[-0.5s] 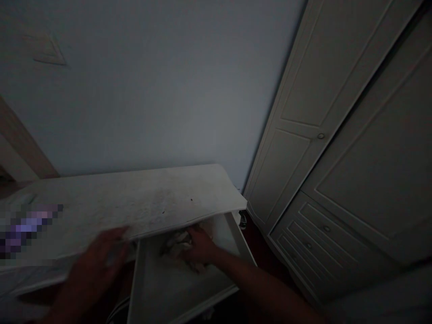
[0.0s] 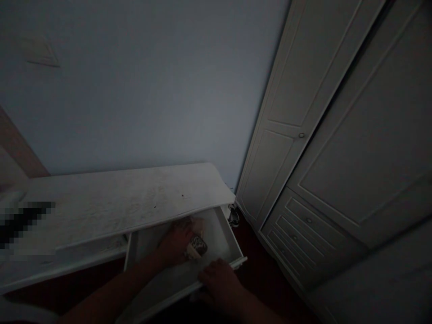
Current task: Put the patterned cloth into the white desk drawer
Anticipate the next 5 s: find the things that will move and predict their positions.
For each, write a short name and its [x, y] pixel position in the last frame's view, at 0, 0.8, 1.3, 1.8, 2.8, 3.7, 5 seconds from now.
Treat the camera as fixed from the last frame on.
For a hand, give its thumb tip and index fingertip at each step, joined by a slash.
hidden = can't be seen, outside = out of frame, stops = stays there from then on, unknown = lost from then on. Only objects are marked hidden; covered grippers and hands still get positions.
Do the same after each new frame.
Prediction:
patterned cloth: [191, 240] [182, 230] [164, 269] [209, 243] [159, 266] [211, 239] [166, 273]
white desk drawer: [181, 261] [180, 257] [182, 257] [178, 255] [180, 257] [176, 253] [182, 254]
left hand: [189, 258]/[196, 232] [180, 238]/[183, 220] [158, 292]/[176, 272] [210, 248]/[217, 238] [167, 276]/[168, 255] [215, 249]/[218, 234] [172, 291]/[179, 274]
right hand: [196, 309]/[201, 284] [186, 296]/[198, 281] [188, 293]/[199, 281] [186, 293]/[197, 271] stops

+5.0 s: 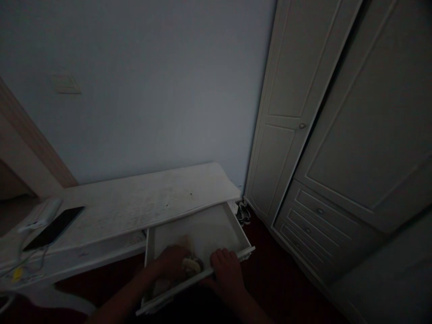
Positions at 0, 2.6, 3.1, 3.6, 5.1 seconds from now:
patterned cloth: [181, 263] hidden [136, 304] [196, 262] [195, 262]
right hand: [198, 279]/[211, 261] [197, 293]/[209, 279] [198, 283]/[210, 271] stops

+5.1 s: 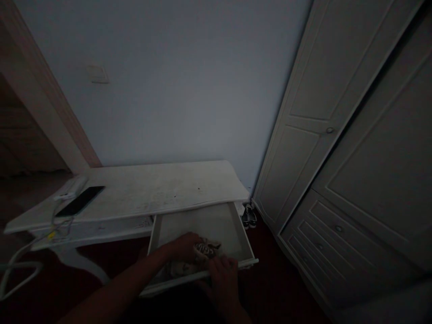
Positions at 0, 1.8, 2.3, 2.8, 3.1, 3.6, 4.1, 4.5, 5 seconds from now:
patterned cloth: [196, 255] [179, 265] [208, 255] [232, 247] [233, 244] [221, 217] [190, 223] [176, 250] [201, 248]
left hand: [198, 263]/[202, 252] [182, 276]/[192, 253] unknown
right hand: [196, 276]/[206, 266] [197, 275]/[207, 249] [196, 273]/[206, 250] [195, 277]/[211, 246] [196, 278]/[209, 251] [212, 267]/[207, 275] [197, 281]/[204, 271] [198, 277]/[203, 271] [199, 265]/[208, 243]

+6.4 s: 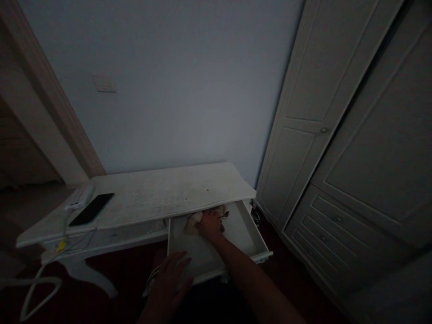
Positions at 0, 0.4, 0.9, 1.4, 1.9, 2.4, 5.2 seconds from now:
patterned cloth: [205, 221] [189, 230] [223, 217] [190, 226] [216, 243] [200, 224] [214, 221]
left hand: [188, 280]/[191, 260] [186, 281]/[187, 253] [191, 285]/[188, 264] [191, 286]/[186, 272] [192, 285]/[184, 277] [192, 285]/[182, 279] [192, 286]/[188, 269]
right hand: [196, 226]/[205, 213] [186, 249]/[184, 229] [223, 229]/[226, 212] [187, 236]/[191, 218] [219, 254]/[214, 234] [196, 231]/[200, 213] [209, 217]/[214, 207]

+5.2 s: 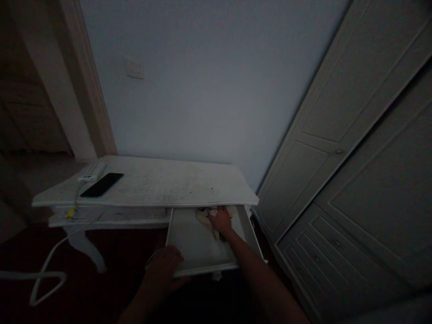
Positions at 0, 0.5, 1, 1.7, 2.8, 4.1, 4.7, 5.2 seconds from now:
patterned cloth: [213, 220] [184, 222] [182, 241] [192, 249] [182, 229] [255, 235] [192, 249] [223, 248]
white desk drawer: [209, 239] [212, 239] [209, 239] [210, 239] [209, 238] [208, 228] [212, 224] [208, 227]
left hand: [184, 277]/[183, 260] [183, 275]/[183, 252] [184, 273]/[180, 254] [185, 274]/[181, 256] [184, 276]/[182, 260] [185, 251]/[182, 250] [175, 244]/[179, 225] [171, 245]/[169, 242]
right hand: [209, 215]/[215, 206] [177, 234]/[180, 216] [176, 257]/[175, 247] [192, 263]/[187, 254] [175, 248]/[173, 237] [261, 242]/[253, 227] [192, 256]/[196, 243] [220, 244]/[221, 237]

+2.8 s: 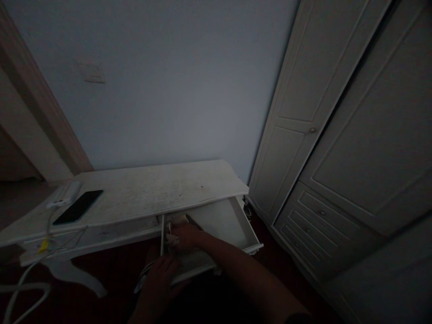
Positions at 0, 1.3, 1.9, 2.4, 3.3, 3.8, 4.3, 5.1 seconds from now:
patterned cloth: [177, 234] [248, 223] [188, 251] [220, 242] [241, 237] [225, 240] [206, 240] [171, 240]
white desk drawer: [205, 236] [203, 226] [206, 222] [203, 225] [201, 226] [201, 222] stops
left hand: [185, 279]/[181, 264] [183, 255]/[180, 255] [171, 251]/[172, 231] [167, 253]/[165, 249] [177, 253]/[188, 243] [194, 237]/[199, 232] [200, 229]/[201, 226] [155, 235]/[162, 236]
right hand: [172, 254]/[169, 243] [254, 229]/[245, 217] [190, 258]/[192, 244] [216, 240]/[216, 232] [250, 250]/[241, 232] [226, 247]/[228, 228] unknown

